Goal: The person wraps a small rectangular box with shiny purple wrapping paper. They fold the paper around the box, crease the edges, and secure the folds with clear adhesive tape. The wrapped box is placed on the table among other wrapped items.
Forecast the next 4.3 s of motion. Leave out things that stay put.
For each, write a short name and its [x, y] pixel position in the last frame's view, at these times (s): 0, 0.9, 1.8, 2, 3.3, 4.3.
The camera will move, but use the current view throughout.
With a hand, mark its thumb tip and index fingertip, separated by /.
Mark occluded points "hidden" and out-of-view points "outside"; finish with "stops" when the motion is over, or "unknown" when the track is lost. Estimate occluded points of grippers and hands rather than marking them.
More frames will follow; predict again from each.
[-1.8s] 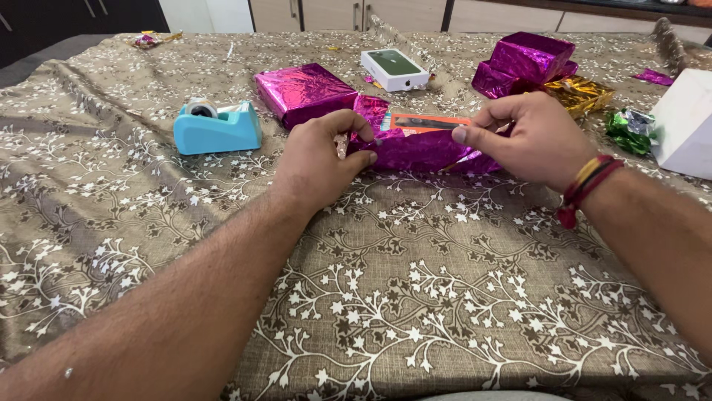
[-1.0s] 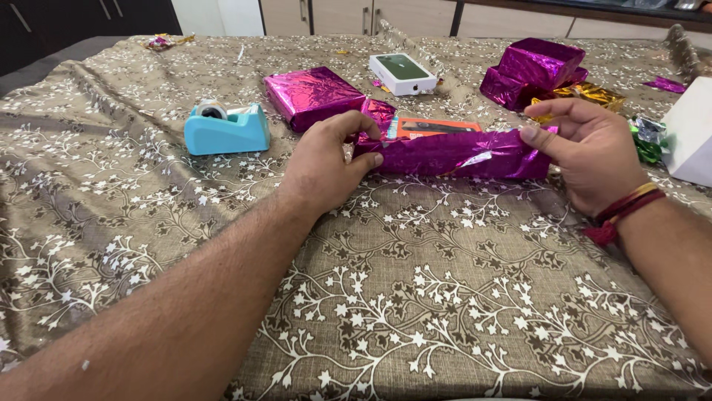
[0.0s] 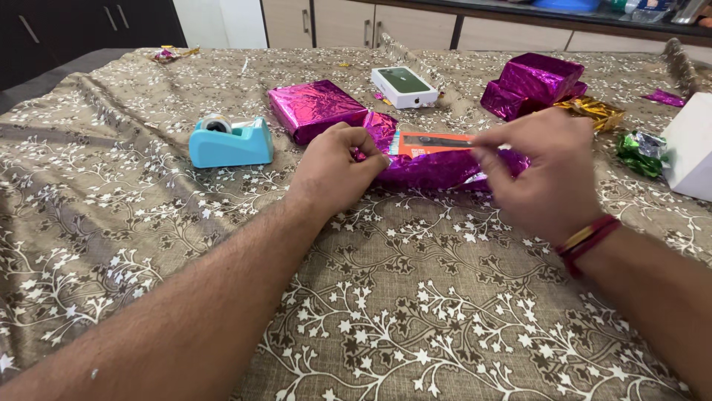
shiny purple wrapping paper sheet: [436, 170] [438, 171] [443, 171] [444, 183] [442, 168] [457, 166]
left hand: [384, 161]/[370, 162] [392, 174]/[369, 159] [394, 168]/[371, 160] [405, 179]/[374, 159] [395, 164]/[373, 154] [395, 164]/[375, 158]
right hand: [479, 155]/[480, 148] [454, 156]/[463, 159] [502, 149]/[507, 135] [510, 149]/[500, 132] [485, 209]/[486, 170] [604, 127]/[604, 98]

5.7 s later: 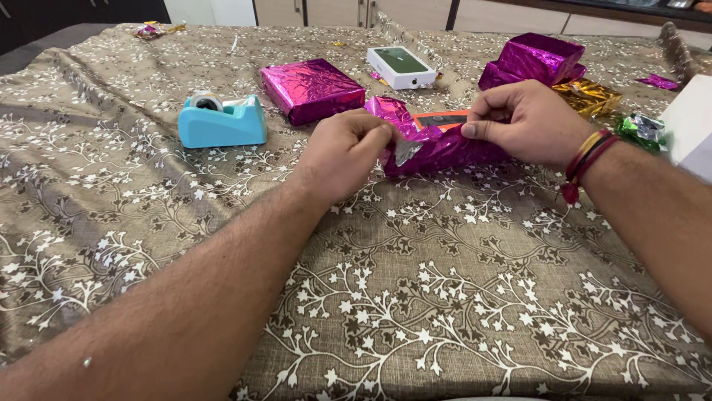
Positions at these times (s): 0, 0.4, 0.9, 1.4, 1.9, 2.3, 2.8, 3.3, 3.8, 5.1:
shiny purple wrapping paper sheet: [445, 151] [451, 151] [447, 152] [436, 158] [445, 161] [459, 155] [465, 154] [466, 151] [413, 157] [337, 157]
orange and blue rectangular box: [443, 120] [446, 120] [461, 126] [454, 122] [428, 122] [446, 122] [446, 122] [447, 121] [441, 118] hidden
light blue tape dispenser: [222, 126] [222, 126] [222, 126] [222, 126] [222, 126] [222, 126] [222, 126] [222, 126] [222, 126] [263, 146]
left hand: [390, 129]/[393, 133] [414, 159]/[396, 145] [419, 164]/[401, 145] [420, 179]/[397, 131] [418, 175]/[396, 137] [418, 158]/[399, 140] [416, 150]/[398, 149] [416, 144]/[398, 144] [400, 117]/[387, 118] [257, 115]/[264, 114]
right hand: [465, 131]/[472, 135] [477, 135]/[478, 134] [461, 185]/[460, 177] [450, 182]/[450, 171] [443, 131]/[444, 126] [472, 146]/[481, 130] [485, 125]/[497, 128] [502, 114]/[506, 97] [426, 127]/[426, 122] [282, 105]/[284, 122]

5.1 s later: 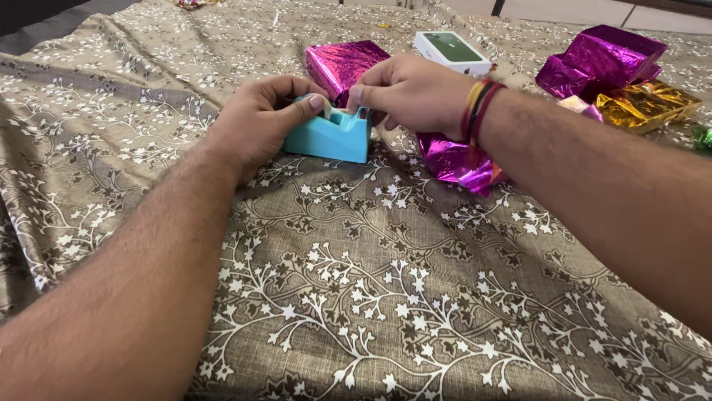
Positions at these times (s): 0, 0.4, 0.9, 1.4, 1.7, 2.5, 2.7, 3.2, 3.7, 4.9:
shiny purple wrapping paper sheet: [456, 162] [456, 162] [456, 162] [456, 162] [564, 177] [548, 158] [548, 162] [528, 157] [516, 159] [542, 160]
light blue tape dispenser: [323, 136] [321, 141] [335, 136] [352, 138] stops
strip of clear tape: hidden [344, 98] [378, 124] [473, 130] [525, 133] [542, 119] [543, 115] [490, 97] [465, 117] hidden
left hand: [319, 103]/[324, 102] [322, 105]/[330, 89] [328, 107]/[355, 114] [346, 100]/[367, 83] [399, 139]/[423, 106] [476, 126]/[490, 119] [489, 130]/[477, 74] [492, 138]/[456, 86] [486, 140]/[461, 84] [502, 128]/[485, 100]
right hand: [348, 94]/[346, 112] [359, 80]/[368, 86] [382, 129]/[386, 133] [485, 75]/[474, 77] [537, 138]/[518, 109] [551, 120]/[529, 102] [548, 115]/[529, 107] [492, 96]/[493, 108] [471, 118]/[491, 114] [539, 111]/[549, 105]

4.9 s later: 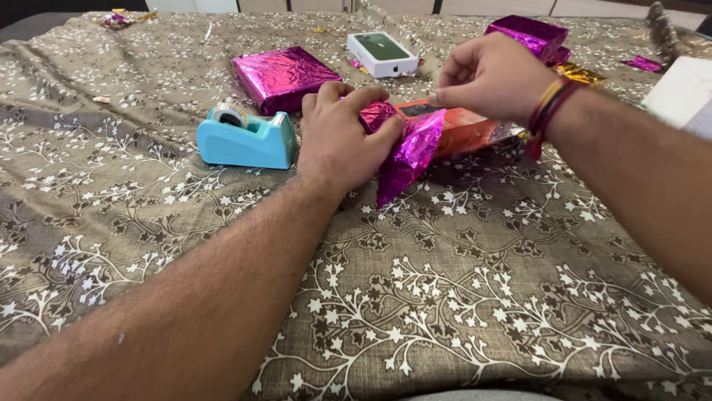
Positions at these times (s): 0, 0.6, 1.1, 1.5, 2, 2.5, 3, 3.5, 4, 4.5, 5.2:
shiny purple wrapping paper sheet: [412, 150] [372, 175] [372, 175] [372, 175] [372, 175] [372, 175] [372, 175] [372, 175] [399, 140] stops
light blue tape dispenser: [246, 143] [246, 143] [251, 153] [252, 151] [248, 151] [258, 154] [257, 153] [240, 145] stops
strip of clear tape: hidden hidden hidden [266, 121] [252, 110] [290, 123] [289, 141] [425, 95] [403, 112] [398, 102] [402, 122]
left hand: [397, 123]/[383, 98] [231, 79]/[227, 79] [230, 106]/[227, 107] [225, 105]/[222, 109] [226, 109]/[221, 112] [269, 124]/[233, 112] [268, 126]/[231, 111] [359, 102]/[355, 86] [409, 154]/[377, 107] [408, 157]/[375, 106] [412, 158]/[382, 85]
right hand: [439, 105]/[448, 99] [405, 90]/[407, 87] [278, 106]/[273, 110] [260, 113]/[267, 123] [261, 97]/[270, 97] [305, 123]/[312, 129] [298, 144]/[312, 158] [431, 85]/[428, 102] [407, 101]/[415, 116] [422, 78]/[413, 100] [435, 79]/[407, 115]

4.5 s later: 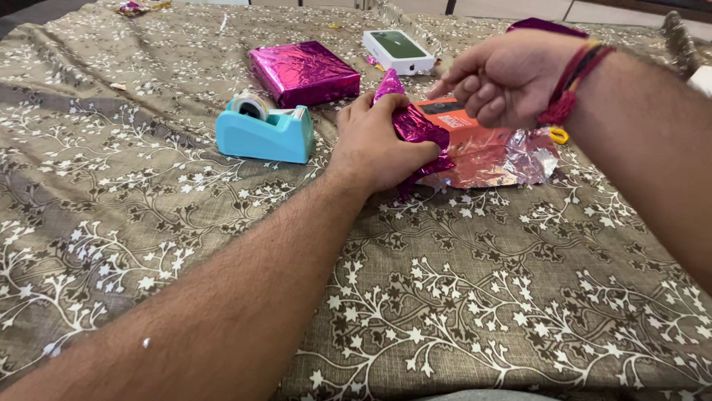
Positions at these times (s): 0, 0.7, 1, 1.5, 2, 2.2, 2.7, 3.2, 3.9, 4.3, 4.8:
shiny purple wrapping paper sheet: [425, 134] [430, 138] [428, 136] [428, 137] [433, 137] [431, 136] [432, 137] [430, 139] [433, 138] [434, 137] [446, 156]
strip of clear tape: [423, 98] [427, 118] [428, 117] [430, 119] [432, 114] [432, 114] [438, 118] [437, 126] hidden hidden hidden
left hand: [433, 154]/[399, 101] [437, 155]/[408, 80] [435, 157]/[418, 108] [438, 153]/[415, 110] [438, 156]/[417, 111] [439, 155]/[417, 112] [437, 156]/[417, 113] [438, 159]/[418, 114] [437, 158]/[417, 107] [438, 160]/[419, 111] [422, 117]/[411, 76]
right hand: [448, 74]/[438, 97] [463, 76]/[433, 111] [466, 54]/[427, 118] [481, 48]/[439, 125] [457, 102]/[453, 112] [439, 102]/[439, 109] [452, 104]/[456, 117] [443, 113]/[451, 121] [472, 151]/[436, 111] [496, 168]/[451, 136] [508, 145]/[501, 139]

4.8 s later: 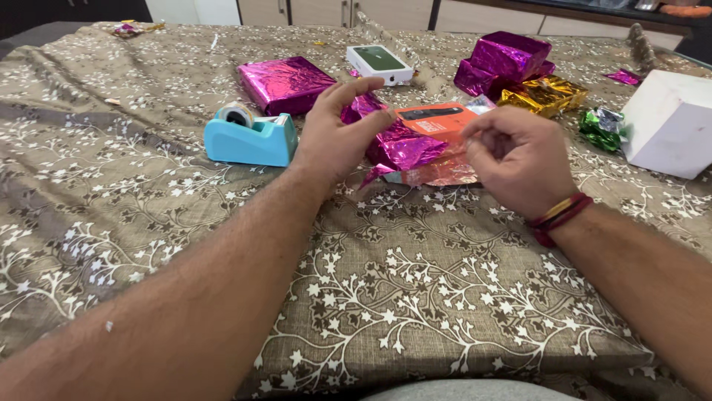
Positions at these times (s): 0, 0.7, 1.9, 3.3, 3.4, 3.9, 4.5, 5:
shiny purple wrapping paper sheet: [406, 147] [393, 149] [393, 146] [396, 151] [394, 154] [392, 148] [400, 149] [397, 147]
orange and blue rectangular box: [439, 123] [439, 123] [439, 123] [439, 123] [439, 123] [439, 123] [439, 123] [425, 144]
left hand: [392, 118]/[382, 82] [396, 165]/[387, 136] [387, 180]/[395, 136] [391, 168]/[392, 135] [389, 170]/[390, 135] [389, 173]/[389, 131] [397, 167]/[385, 132] [390, 168]/[385, 129]
right hand: [471, 142]/[465, 136] [405, 165]/[401, 139] [403, 167]/[408, 142] [427, 151]/[416, 150] [412, 152]/[416, 144] [410, 173]/[416, 168] [428, 144]/[437, 128] [411, 166]/[411, 127]

